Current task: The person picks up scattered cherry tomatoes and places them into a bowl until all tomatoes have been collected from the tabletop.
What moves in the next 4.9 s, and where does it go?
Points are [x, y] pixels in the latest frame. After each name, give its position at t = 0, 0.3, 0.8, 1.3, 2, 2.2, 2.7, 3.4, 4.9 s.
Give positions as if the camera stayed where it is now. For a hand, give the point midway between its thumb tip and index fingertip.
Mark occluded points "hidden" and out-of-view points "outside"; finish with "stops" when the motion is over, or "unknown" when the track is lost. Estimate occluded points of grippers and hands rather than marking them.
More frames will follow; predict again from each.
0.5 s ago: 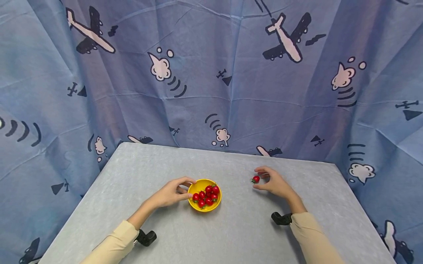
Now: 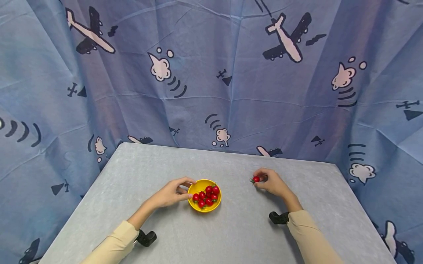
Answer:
red cherry tomato: [256, 179] [256, 180] [257, 179] [258, 180] [248, 177] [243, 178] [234, 179] [224, 182] hidden
right hand: [261, 181] [261, 180] [262, 180] [263, 181] [253, 179] [248, 179] [240, 180] [230, 183] [224, 187]

